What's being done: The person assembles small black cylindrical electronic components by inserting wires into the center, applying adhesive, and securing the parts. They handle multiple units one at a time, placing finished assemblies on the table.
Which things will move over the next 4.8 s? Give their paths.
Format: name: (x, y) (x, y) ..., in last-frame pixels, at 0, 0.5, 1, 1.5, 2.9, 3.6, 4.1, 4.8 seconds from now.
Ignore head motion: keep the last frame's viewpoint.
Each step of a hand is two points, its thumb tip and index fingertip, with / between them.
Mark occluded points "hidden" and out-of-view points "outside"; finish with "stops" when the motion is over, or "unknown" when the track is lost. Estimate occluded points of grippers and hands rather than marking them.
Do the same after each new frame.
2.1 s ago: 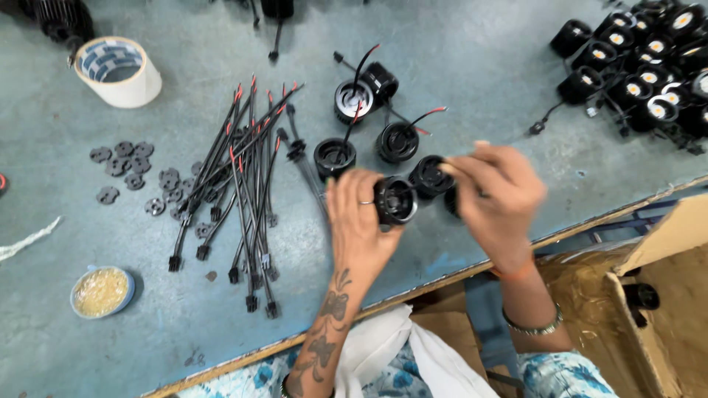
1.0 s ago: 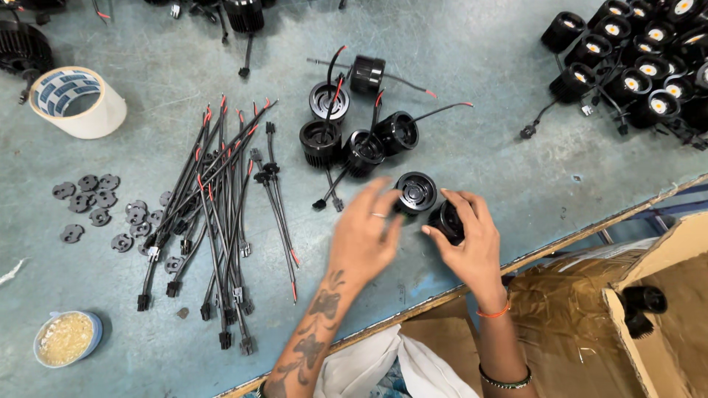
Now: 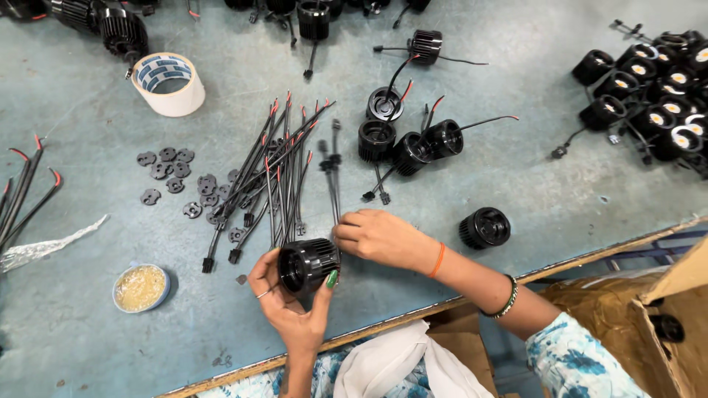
black finned lamp housing: (309, 265) (301, 273) (282, 275) (288, 275) (360, 237) (362, 229) (366, 231) (364, 242)
black cable with red tip and connector: (335, 188) (343, 190) (336, 175) (341, 278) (392, 230) (387, 223) (412, 232) (398, 243)
left hand: (330, 277)/(276, 252) (323, 283)/(268, 256) (300, 280)/(245, 259) (263, 289)/(290, 241) (358, 244)/(355, 214) (365, 235)/(357, 213) (372, 238)/(352, 212) (366, 247)/(352, 224)
right hand: (351, 252)/(338, 239) (348, 248)/(338, 237) (353, 191)/(332, 183) (351, 283)/(338, 276) (403, 232)/(396, 222) (400, 237)/(389, 220) (396, 225)/(399, 212) (403, 245)/(403, 233)

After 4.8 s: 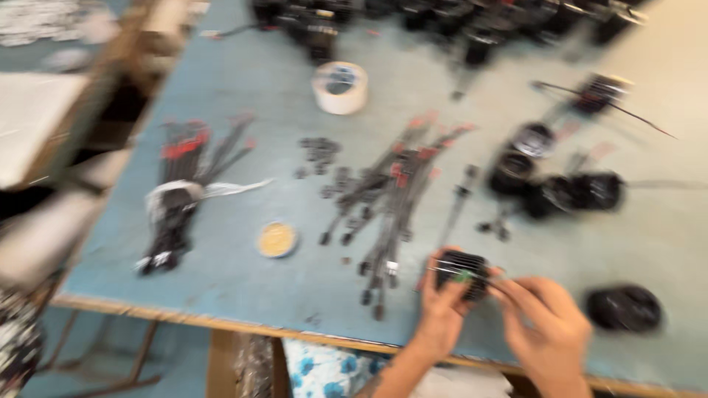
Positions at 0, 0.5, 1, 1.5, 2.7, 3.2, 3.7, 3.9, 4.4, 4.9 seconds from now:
black finned lamp housing: (461, 275) (443, 288) (459, 294) (489, 315) (498, 336) (512, 337) (518, 320) (544, 276) (542, 241) (542, 241)
black finned lamp housing: (624, 308) (624, 308) (624, 308) (624, 308) (624, 308) (624, 308) (624, 308) (624, 308) (624, 313) (521, 320)
black cable with red tip and connector: (494, 292) (472, 299) (494, 307) (520, 317) (519, 323) (532, 346) (585, 322) (599, 265) (496, 251) (496, 251)
left hand: (461, 281)/(454, 253) (433, 289)/(446, 262) (484, 315)/(436, 261) (513, 328)/(485, 284) (515, 339)/(505, 307) (526, 345)/(517, 305) (513, 341)/(526, 289) (542, 300)/(540, 246) (495, 239)/(487, 218) (429, 242)/(429, 222)
right hand: (505, 294)/(508, 282) (485, 305)/(489, 290) (499, 310)/(503, 300) (525, 313)/(524, 297) (525, 330)/(527, 323) (555, 359)/(551, 349) (645, 321)/(677, 320) (666, 273)/(682, 264) (591, 324)/(647, 283) (490, 347)/(522, 288)

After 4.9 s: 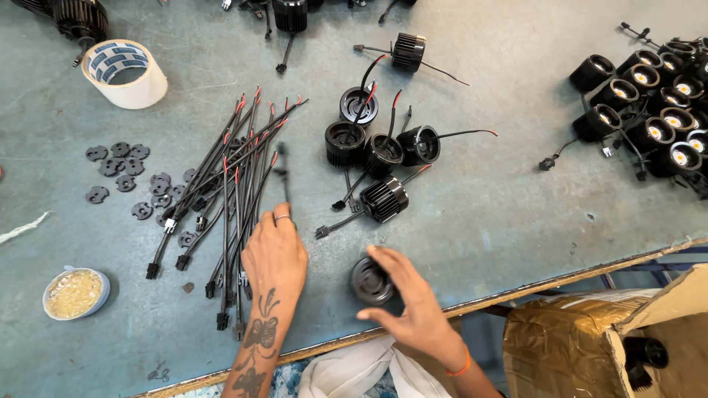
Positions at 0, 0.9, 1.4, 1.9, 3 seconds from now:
black finned lamp housing: (374, 281) (350, 286) (356, 284) (295, 273) (289, 272)
black cable with red tip and connector: (287, 193) (332, 270) (466, 270) (336, 293) (320, 305)
left hand: (288, 228)/(282, 207) (324, 265)/(309, 239) (375, 303)/(369, 256) (275, 266)/(305, 238) (277, 270)/(292, 237)
right hand: (358, 313)/(373, 249) (323, 332)/(311, 327) (477, 266)/(482, 256) (358, 296)/(343, 283) (315, 301)/(313, 283)

